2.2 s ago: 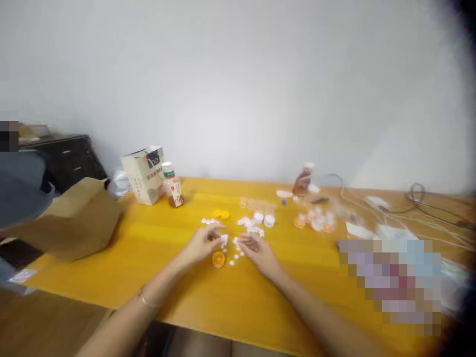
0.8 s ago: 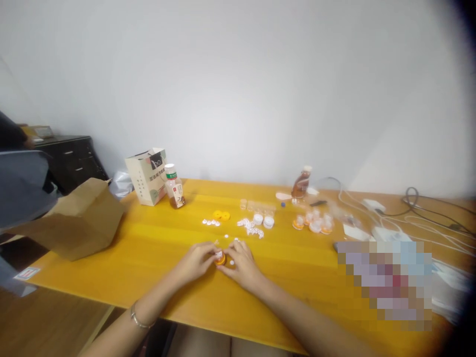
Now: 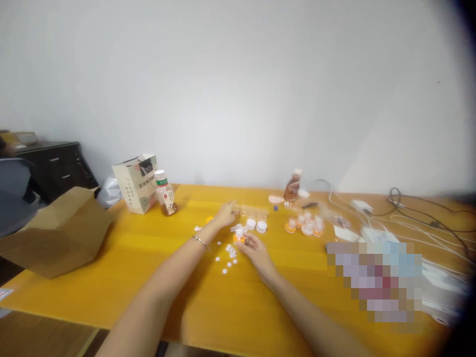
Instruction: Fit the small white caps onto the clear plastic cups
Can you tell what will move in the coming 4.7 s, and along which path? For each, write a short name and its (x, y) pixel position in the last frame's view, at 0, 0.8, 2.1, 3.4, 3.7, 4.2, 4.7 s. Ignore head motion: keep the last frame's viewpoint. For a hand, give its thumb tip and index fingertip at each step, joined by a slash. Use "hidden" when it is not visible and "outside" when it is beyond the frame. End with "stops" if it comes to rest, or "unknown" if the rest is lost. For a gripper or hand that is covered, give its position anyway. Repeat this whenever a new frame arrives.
clear plastic cup: (237, 209) (228, 222) (233, 236) stops
left hand: (237, 211)/(239, 202) (230, 222)/(230, 217) (235, 238)/(232, 233) (231, 232)/(232, 231) stops

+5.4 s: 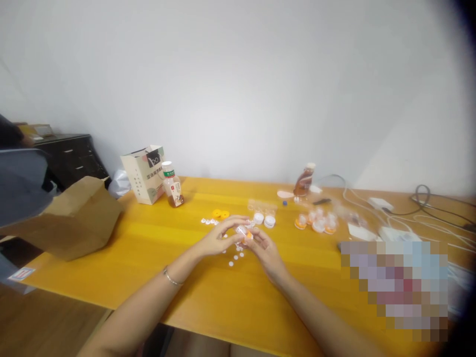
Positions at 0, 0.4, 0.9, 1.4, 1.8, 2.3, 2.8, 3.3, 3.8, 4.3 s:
left hand: (242, 236)/(250, 226) (242, 234)/(244, 235) (240, 227)/(235, 239) (240, 236)/(247, 232) (241, 232)/(241, 234) (239, 232)/(244, 222) (243, 233)/(243, 224) (241, 233)/(248, 225) (246, 234)/(249, 217) (242, 235)/(239, 214)

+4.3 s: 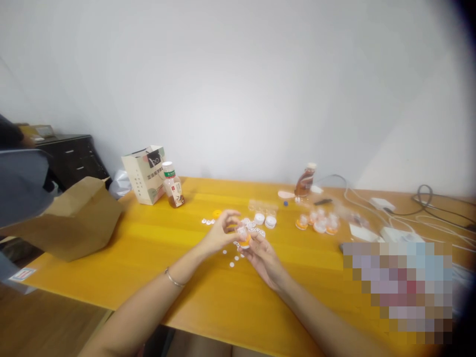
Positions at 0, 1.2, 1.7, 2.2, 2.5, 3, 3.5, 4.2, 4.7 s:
orange round base with white rim: (245, 242) (249, 237) (252, 238) (250, 237) (252, 234) (252, 236) (255, 236) (259, 240) (261, 241)
small white cap: (243, 235) (245, 233) (248, 233) (246, 231) (247, 228) (248, 230) (250, 231) (254, 234) (256, 235)
clear plastic cup: (242, 233) (244, 230) (246, 230) (244, 228) (246, 226) (246, 227) (249, 229) (253, 232) (254, 233)
left hand: (243, 236)/(240, 214) (250, 238)/(248, 229) (253, 238)/(250, 237) (249, 239)/(250, 229) (251, 236)/(250, 233) (252, 235)/(252, 231) (255, 236)/(254, 231) (257, 239)/(257, 234) (258, 242)/(258, 236)
right hand: (252, 241)/(248, 235) (253, 237)/(253, 233) (255, 237)/(251, 234) (253, 237)/(251, 234) (252, 238)/(256, 236) (258, 233)/(253, 236) (260, 235)/(258, 237) (262, 231)/(251, 232) (259, 232)/(255, 242)

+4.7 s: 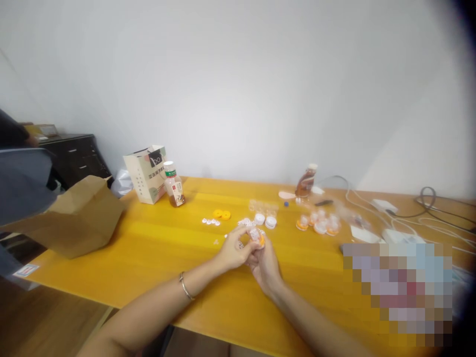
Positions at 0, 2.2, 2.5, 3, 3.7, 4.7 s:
orange round base with white rim: (260, 241) (305, 220) (303, 219) stops
left hand: (258, 242)/(258, 236) (235, 230)/(238, 219) (215, 213)/(218, 210) (218, 221)/(218, 223) (219, 215)/(218, 210) (235, 234)/(234, 233)
right hand: (259, 232)/(255, 242) (299, 223)/(309, 217) (300, 220)/(312, 215) (294, 218)/(299, 211) (282, 219)/(283, 214) (279, 221)/(280, 215)

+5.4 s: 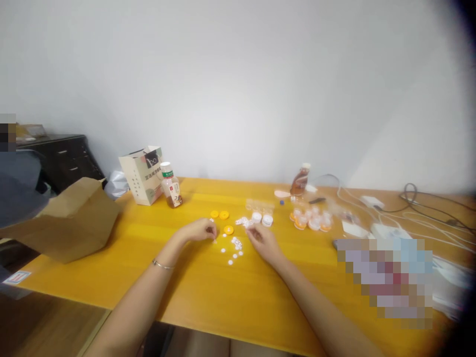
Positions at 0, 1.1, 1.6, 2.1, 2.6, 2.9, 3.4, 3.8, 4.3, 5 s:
left hand: (214, 237)/(215, 239) (226, 225)/(227, 227) (228, 226)/(228, 228) (229, 227)/(229, 228) (231, 227)/(230, 228) (230, 227)/(230, 228) (225, 230)/(229, 232) (226, 233)/(232, 231) (228, 233)/(233, 233) (232, 226)/(233, 227)
right hand: (250, 232)/(248, 233) (236, 240)/(226, 234) (236, 240)/(225, 235) (235, 239)/(226, 235) (235, 239)/(226, 234) (235, 239)/(226, 233) (238, 236)/(228, 231) stops

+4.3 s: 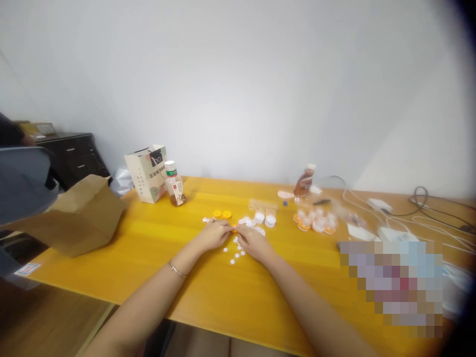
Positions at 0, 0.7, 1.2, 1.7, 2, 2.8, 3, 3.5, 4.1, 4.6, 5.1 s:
left hand: (230, 232)/(235, 232) (234, 226)/(235, 227) (237, 226)/(240, 224) (228, 235)/(227, 234) (226, 232)/(226, 234) (235, 230)/(239, 232) (235, 228)/(240, 228) (237, 242)/(238, 241) (232, 237)/(233, 239) (235, 230)/(237, 230) (234, 230)/(237, 231)
right hand: (240, 236)/(232, 231) (241, 235)/(232, 229) (240, 229)/(240, 223) (242, 229)/(242, 222) (240, 231)/(241, 223) (241, 231)/(241, 221) (242, 231)/(244, 220) (243, 230)/(245, 220) (243, 230)/(243, 222) (239, 231)/(240, 224) (240, 233)/(244, 225)

